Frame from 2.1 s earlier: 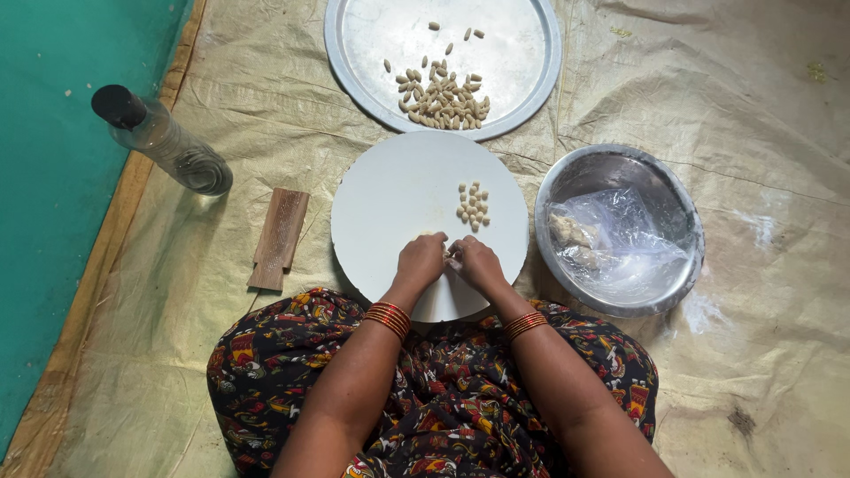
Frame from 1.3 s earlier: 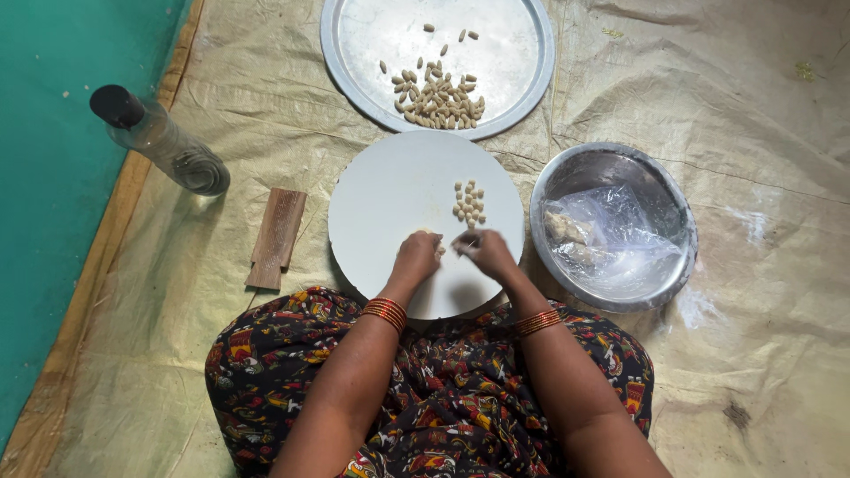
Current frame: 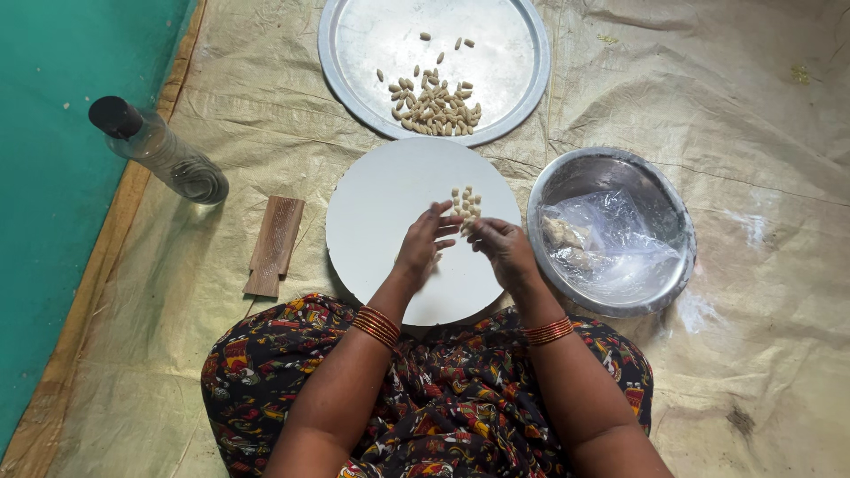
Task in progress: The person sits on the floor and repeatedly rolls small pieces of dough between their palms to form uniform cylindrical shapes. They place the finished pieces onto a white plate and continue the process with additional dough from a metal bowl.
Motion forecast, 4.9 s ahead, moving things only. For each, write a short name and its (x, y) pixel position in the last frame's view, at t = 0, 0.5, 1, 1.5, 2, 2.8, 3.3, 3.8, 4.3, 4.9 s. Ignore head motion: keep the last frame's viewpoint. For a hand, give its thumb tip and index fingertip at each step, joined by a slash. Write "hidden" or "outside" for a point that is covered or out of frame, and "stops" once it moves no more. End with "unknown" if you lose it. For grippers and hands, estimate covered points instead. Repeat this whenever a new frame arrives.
small dough piece: (466, 230) (432, 241) hidden hidden hidden hidden hidden hidden (472, 237) hidden
left hand: (435, 204)/(454, 206) (388, 196)/(431, 182) (361, 193)/(402, 176) (345, 196)/(386, 173) (348, 199)/(391, 177) (354, 198)/(398, 177) (361, 198)/(405, 180) (358, 198)/(403, 177) (378, 190)/(403, 184) (438, 219)/(426, 202)
right hand: (478, 224)/(471, 227) (434, 250)/(431, 238) (414, 301)/(413, 234) (407, 311)/(405, 242) (407, 300)/(411, 231) (410, 296)/(409, 233) (411, 285)/(417, 222) (414, 282)/(400, 242) (471, 238)/(472, 233) (470, 241)/(467, 235)

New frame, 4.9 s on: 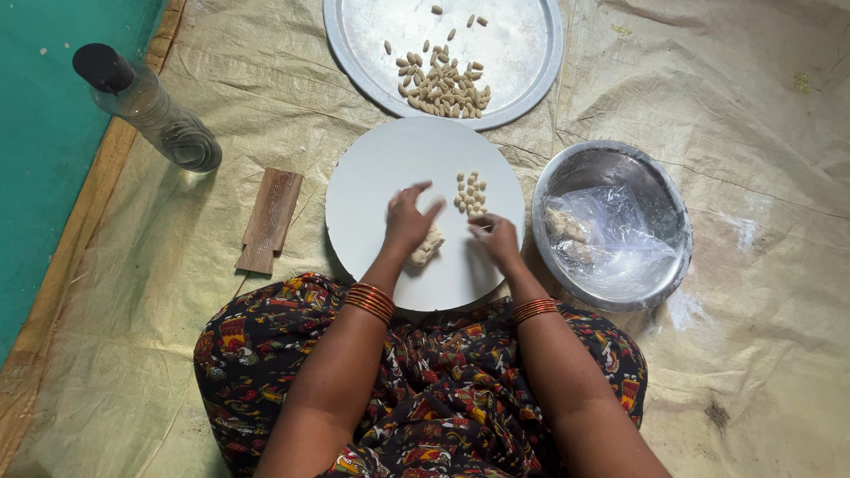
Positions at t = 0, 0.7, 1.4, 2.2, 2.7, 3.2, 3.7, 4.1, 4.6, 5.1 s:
small dough piece: hidden (436, 237) (468, 208) (472, 218) (470, 221) (468, 213) (466, 203) (440, 223) hidden hidden
left hand: (443, 204)/(430, 185) (433, 243)/(436, 220) (439, 227)/(439, 198) (470, 223)/(467, 216) (474, 224)/(477, 228) (445, 216)/(460, 175) (445, 195)/(435, 160) (414, 173)/(434, 162) (361, 167)/(405, 143) (361, 172)/(407, 150)
right hand: (471, 229)/(468, 223) (441, 241)/(440, 243) (482, 214)/(474, 195) (466, 220)/(476, 193) (467, 224)/(478, 200) (435, 250)/(428, 245) (463, 215)/(468, 201) (447, 228)/(451, 221) (412, 277)/(425, 212) (413, 268)/(424, 206)

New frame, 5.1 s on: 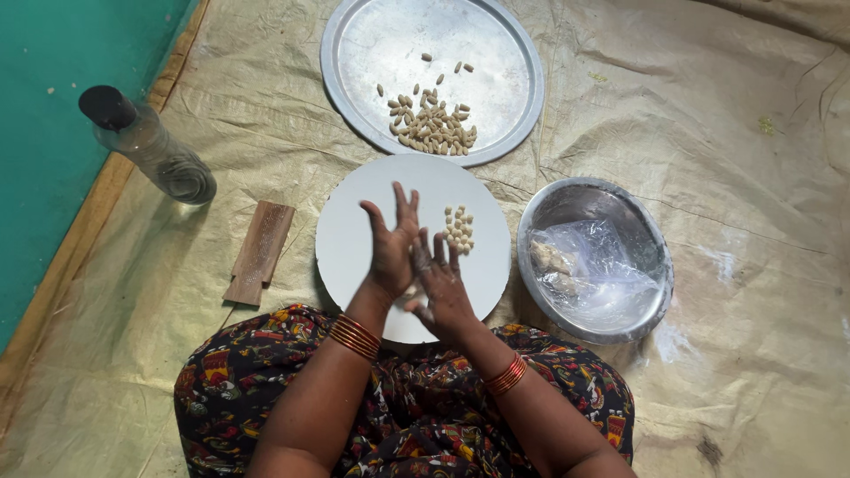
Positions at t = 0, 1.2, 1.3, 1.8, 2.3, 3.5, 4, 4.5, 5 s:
large lump of pale dough: (408, 292) (408, 292) (408, 292) (408, 292) hidden (423, 269) (415, 272) (412, 267) (413, 282)
small dough piece: hidden hidden hidden hidden hidden hidden (421, 269) (458, 241) (403, 250)
left hand: (354, 211)/(398, 189) (370, 212)/(424, 194) (364, 208)/(412, 188) (360, 213)/(408, 193) (367, 214)/(407, 198) (411, 266)/(413, 250) (423, 276)/(419, 263) (428, 275)/(416, 255) (376, 204)/(402, 190)
right hand: (404, 303)/(415, 242) (417, 308)/(425, 243) (413, 319)/(416, 250) (413, 312)/(415, 252) (422, 277)/(423, 268) (432, 273)/(430, 257) (429, 275)/(430, 278) (460, 248)/(461, 234) (421, 288)/(406, 246)

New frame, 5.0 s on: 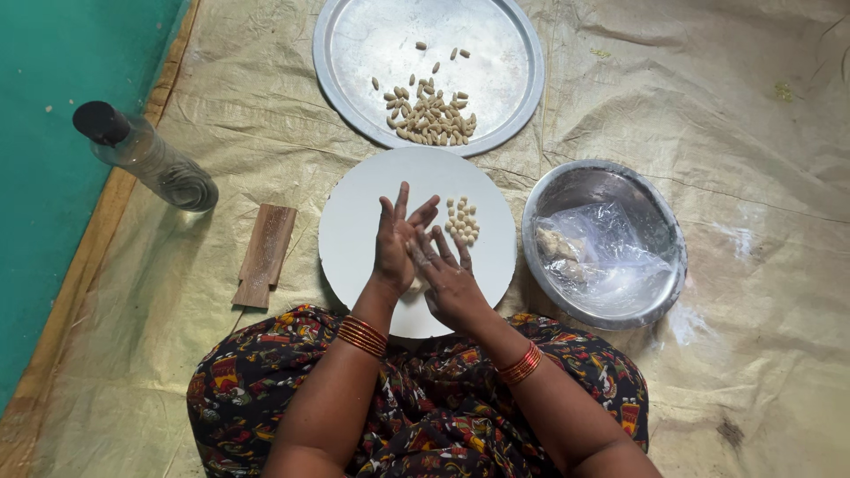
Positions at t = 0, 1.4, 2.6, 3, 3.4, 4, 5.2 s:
small dough piece: (409, 244) (411, 244) (460, 233) (456, 240) (460, 232) (450, 227) (459, 229)
left hand: (379, 199)/(406, 183) (345, 207)/(394, 177) (450, 233)/(457, 225) (453, 238)/(454, 235) (450, 229)/(458, 223) (445, 228)/(448, 221) (445, 231)/(450, 223)
right hand: (429, 282)/(412, 240) (440, 273)/(412, 230) (461, 243)/(459, 230) (457, 245)/(461, 238) (456, 239)/(459, 240) (454, 239)/(453, 226) (423, 279)/(429, 280)

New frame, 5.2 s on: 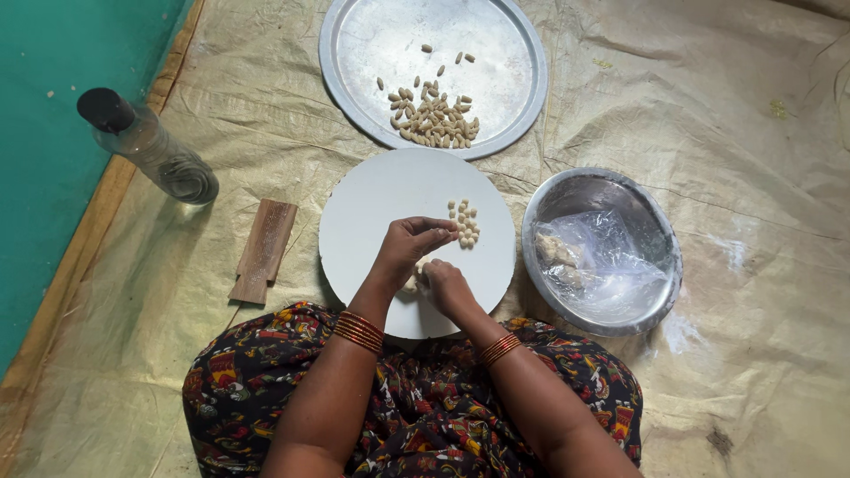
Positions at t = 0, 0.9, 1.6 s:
left hand: (444, 232)/(449, 224) (441, 226)/(441, 198) (376, 207)/(409, 192)
right hand: (420, 281)/(426, 281) (444, 246)/(444, 238) (407, 306)/(413, 238)

